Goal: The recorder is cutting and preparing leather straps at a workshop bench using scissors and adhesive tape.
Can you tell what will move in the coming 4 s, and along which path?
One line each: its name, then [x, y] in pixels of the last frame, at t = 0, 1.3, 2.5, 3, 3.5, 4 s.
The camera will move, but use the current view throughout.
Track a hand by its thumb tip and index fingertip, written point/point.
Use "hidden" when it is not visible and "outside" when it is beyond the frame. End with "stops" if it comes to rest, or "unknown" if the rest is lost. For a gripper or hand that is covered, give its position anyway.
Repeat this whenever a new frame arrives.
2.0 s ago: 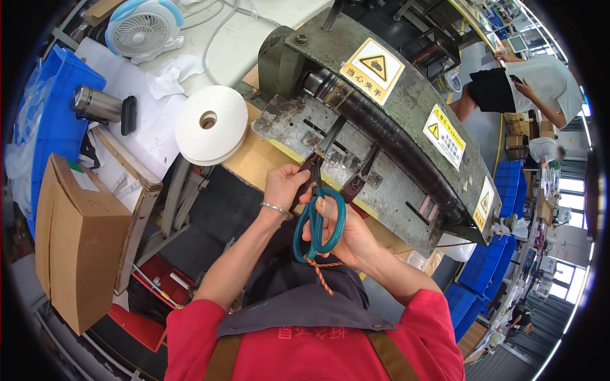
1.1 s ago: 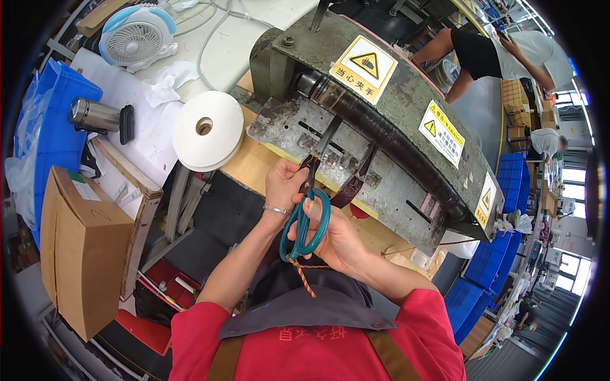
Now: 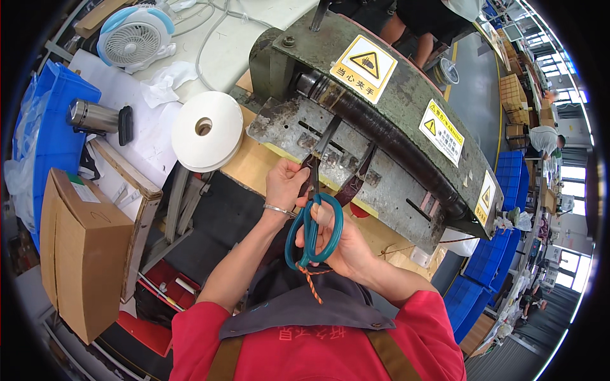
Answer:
teal-handled scissors: [315, 215] [340, 191] [329, 174] [329, 170] [343, 162] [348, 153]
left hand: [306, 168]/[300, 172] [307, 171]/[308, 176] [307, 175]/[309, 181] [308, 169]/[308, 179] [310, 170]/[312, 175] [315, 173]/[317, 174]
right hand: [322, 203]/[299, 204] [347, 177]/[319, 187] [337, 155]/[318, 161] [334, 150]/[320, 156] [351, 141]/[334, 153] [357, 135]/[335, 148]

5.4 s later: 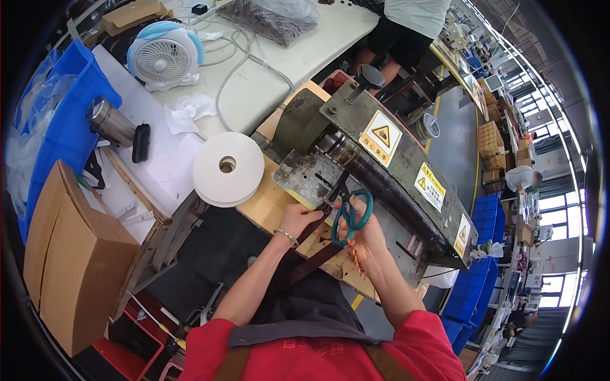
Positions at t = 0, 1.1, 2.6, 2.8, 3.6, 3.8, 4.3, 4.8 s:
teal-handled scissors: [350, 210] [380, 302] [362, 293] [357, 295] [327, 303] [294, 296] [238, 286] [248, 294]
maroon leather strap: [314, 222] [282, 250] stops
white tape strip: hidden hidden [197, 316] [197, 316] [198, 310] [193, 300] [227, 305] [228, 298]
left hand: [321, 213]/[321, 216] [379, 182]/[387, 172] [218, 272]/[220, 268] [196, 298]/[196, 297] [200, 304]/[202, 305] [200, 291]/[203, 292] [233, 320]/[236, 314] [211, 308]/[210, 303]
right hand: [355, 197]/[340, 204] [377, 310]/[386, 292] [358, 310]/[354, 285] [350, 305]/[347, 287] [324, 316]/[317, 296] [288, 310]/[285, 291] [229, 291]/[231, 280] [243, 308]/[237, 291]

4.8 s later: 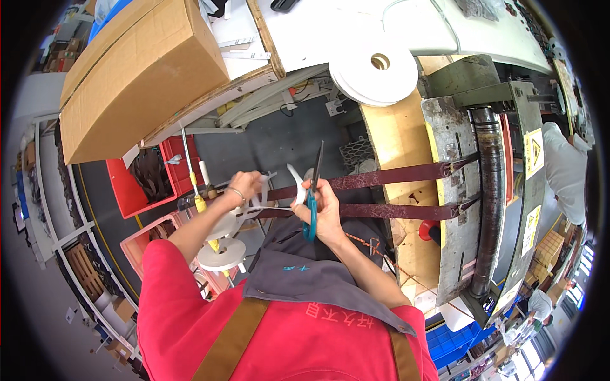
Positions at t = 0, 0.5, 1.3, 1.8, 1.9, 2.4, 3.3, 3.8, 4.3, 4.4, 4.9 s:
teal-handled scissors: [314, 195] [315, 235] [400, 239] [400, 243] [401, 242] [401, 245] [418, 233] [424, 206] [431, 235] [431, 237] [424, 235]
white tape strip: [297, 185] [322, 191] [423, 185] [426, 209] [427, 211] [426, 192] [435, 182] [452, 186] [449, 177] stops
left hand: [254, 187]/[256, 181] [311, 181]/[311, 196] [405, 188]/[397, 204] [406, 215]/[390, 230] [406, 216]/[391, 231] [408, 191]/[404, 199] [431, 170]/[422, 182] [428, 180]/[426, 185] [430, 168]/[421, 177] [429, 167]/[420, 177] [435, 166]/[423, 177]
right hand: [296, 206]/[304, 185] [310, 233]/[310, 214] [389, 234]/[402, 215] [395, 239]/[399, 218] [395, 240]/[397, 221] [394, 238]/[397, 230] [404, 222]/[414, 213] [415, 189]/[428, 189] [424, 218]/[434, 213] [424, 223]/[434, 216] [416, 224]/[426, 217]

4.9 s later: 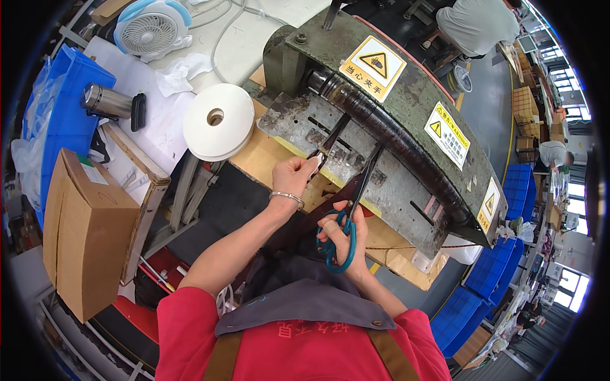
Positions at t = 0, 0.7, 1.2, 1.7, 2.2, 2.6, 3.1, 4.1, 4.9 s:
teal-handled scissors: [346, 223] [335, 212] [326, 189] [326, 183] [334, 220] [341, 205] [342, 190] [340, 167] [351, 159]
white tape strip: [316, 163] [318, 163] [317, 167] [318, 168] [320, 157] [308, 177] [311, 165] [313, 161] [293, 174]
left hand: [315, 158]/[314, 174] [317, 159]/[309, 154] [316, 160]/[308, 152] [310, 163]/[304, 165] [320, 160]/[317, 170] [319, 162]/[319, 167] [320, 163]/[321, 168] [319, 164]/[322, 169] [307, 190]/[311, 188]
right hand: [328, 220]/[338, 206] [315, 211]/[324, 200] [310, 181]/[323, 172] [311, 174]/[323, 168] [321, 213]/[324, 213] [343, 201]/[329, 195] [343, 177]/[326, 184] [344, 149]/[331, 157] [356, 136]/[353, 151]

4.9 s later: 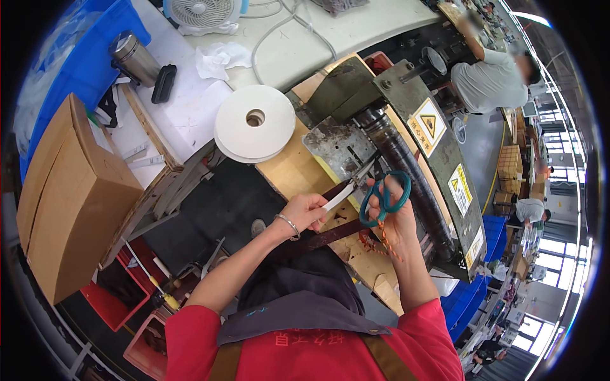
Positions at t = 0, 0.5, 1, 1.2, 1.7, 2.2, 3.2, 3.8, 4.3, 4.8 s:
teal-handled scissors: [382, 194] [390, 191] [347, 277] [341, 287] [333, 285] [293, 283] [350, 277] [382, 274] [397, 275] [427, 270]
white tape strip: [337, 198] [280, 234] stops
white tape strip: hidden hidden [229, 264] [228, 269] [226, 268] [242, 279] [291, 292] [280, 294] [320, 295] [328, 298]
left hand: [325, 211]/[327, 210] [276, 230]/[278, 223] [233, 286]/[231, 279] [207, 274]/[202, 270] [205, 269]/[201, 269] [245, 299]/[248, 290] [229, 314]/[225, 309] [212, 317]/[211, 310] [233, 312]/[231, 310] [228, 315]/[230, 318]
right hand: [392, 176]/[384, 187] [397, 175]/[381, 179] [352, 288]/[335, 270] [343, 303]/[328, 286] [330, 301]/[321, 289] [285, 294]/[281, 277] [336, 284]/[350, 253] [365, 270]/[382, 248] [385, 273]/[405, 247] [423, 262]/[443, 242]

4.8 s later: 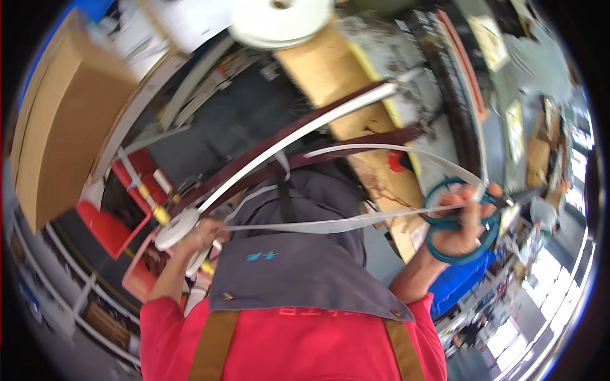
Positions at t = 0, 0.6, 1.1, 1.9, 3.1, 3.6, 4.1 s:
teal-handled scissors: [472, 215] [508, 221] [422, 196] [370, 198] [403, 201] [381, 216] [376, 217]
white tape strip: [343, 225] [365, 216] [387, 205] [392, 173] [390, 164] [391, 181] [392, 187]
left hand: [224, 233]/[225, 236] [219, 229]/[216, 233] [339, 195]/[347, 179] [362, 184]/[368, 182] [390, 174]/[388, 176] [388, 184]/[383, 194] [388, 187]/[383, 196]
right hand: [471, 203]/[495, 186] [506, 197]/[530, 195] [399, 194]/[425, 171] [359, 198]/[382, 182] [390, 189]/[407, 172] [375, 210]/[375, 192] [369, 209]/[370, 203]

